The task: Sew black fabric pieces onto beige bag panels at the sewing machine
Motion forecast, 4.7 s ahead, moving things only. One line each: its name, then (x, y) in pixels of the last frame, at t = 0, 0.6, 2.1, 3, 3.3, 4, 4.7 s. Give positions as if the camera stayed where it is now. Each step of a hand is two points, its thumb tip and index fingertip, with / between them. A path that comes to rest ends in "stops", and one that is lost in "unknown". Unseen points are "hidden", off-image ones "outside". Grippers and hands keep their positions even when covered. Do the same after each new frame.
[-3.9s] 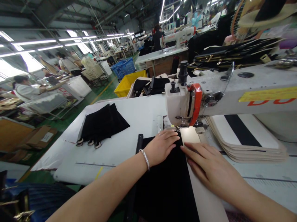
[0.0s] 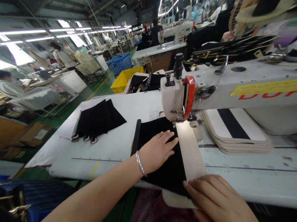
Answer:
beige bag panel with black stripe: (188, 160) (190, 154) (183, 131) (182, 125) (182, 125) (184, 125) (173, 125)
black fabric piece with zipper edge: (160, 157) (157, 150) (155, 124) (154, 112) (153, 110) (152, 108) (150, 107)
left hand: (174, 155)/(180, 144) (177, 190)/(185, 190) (172, 150)/(178, 150) (169, 132)/(175, 133) (168, 127)/(174, 129) (167, 126)/(173, 127) (159, 126)/(161, 126)

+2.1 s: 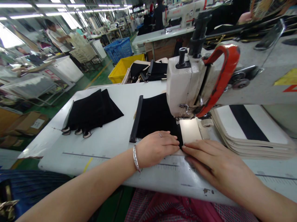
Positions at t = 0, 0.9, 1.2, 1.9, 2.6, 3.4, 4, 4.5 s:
beige bag panel with black stripe: (188, 129) (187, 123) (187, 122) (188, 123) (176, 122) (163, 150) (91, 186) (89, 179)
black fabric piece with zipper edge: (155, 120) (155, 107) (154, 104) (153, 101) (151, 100) (135, 134) outside outside
left hand: (174, 151)/(181, 151) (172, 130)/(177, 131) (170, 125)/(177, 126) (169, 123)/(175, 124) (160, 122)/(162, 122) (131, 177)/(143, 167) outside outside
right hand: (193, 160)/(183, 150) (187, 140)/(180, 132) (186, 137)/(181, 128) (185, 136)/(181, 127) (188, 138)/(181, 130) (185, 149)/(174, 138) unknown

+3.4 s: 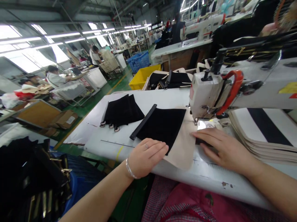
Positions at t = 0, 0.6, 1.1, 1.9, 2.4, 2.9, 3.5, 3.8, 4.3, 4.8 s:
beige bag panel with black stripe: (185, 141) (119, 169) (115, 163) (128, 151) (134, 147) (163, 138) (177, 134) (178, 134) (173, 135) (164, 130)
black fabric piece with zipper edge: (161, 127) (88, 202) (86, 199) (101, 193) hidden hidden (150, 131) (149, 130) (147, 133) (139, 136)
left hand: (159, 158)/(169, 152) (78, 141)/(91, 149) (75, 141)/(91, 140) (80, 141)/(87, 134) (79, 141)/(83, 139) unknown

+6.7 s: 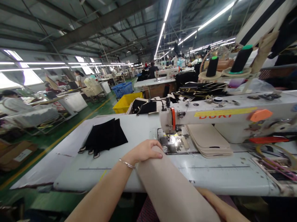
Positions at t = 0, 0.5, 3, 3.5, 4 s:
beige bag panel with black stripe: (174, 188) (179, 179) (178, 173) stops
left hand: (161, 158)/(161, 152) (171, 158)/(173, 150) (163, 140)/(163, 137) (163, 139)/(167, 137) (164, 141)/(167, 138)

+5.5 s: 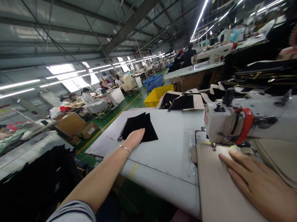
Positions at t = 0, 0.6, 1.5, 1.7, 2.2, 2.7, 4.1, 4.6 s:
beige bag panel with black stripe: (225, 188) (230, 208) (243, 216) (244, 219) (246, 221) (243, 218) (244, 204) (237, 185)
black fabric piece with zipper edge: (135, 126) (178, 178) (197, 190) (199, 193) (203, 193) (202, 194) (202, 180) (198, 164)
left hand: (142, 133)/(143, 129) (179, 150)/(178, 144) (209, 148)/(208, 150) (208, 147)/(208, 149) (213, 161)/(217, 156) (211, 158)/(217, 154) (221, 199)/(232, 187) (218, 186)/(226, 176)
right hand: (230, 174)/(222, 156) (226, 174)/(218, 160) (224, 174)/(219, 156) (222, 176)/(219, 156) (223, 176)/(218, 157) (226, 175)/(219, 159) unknown

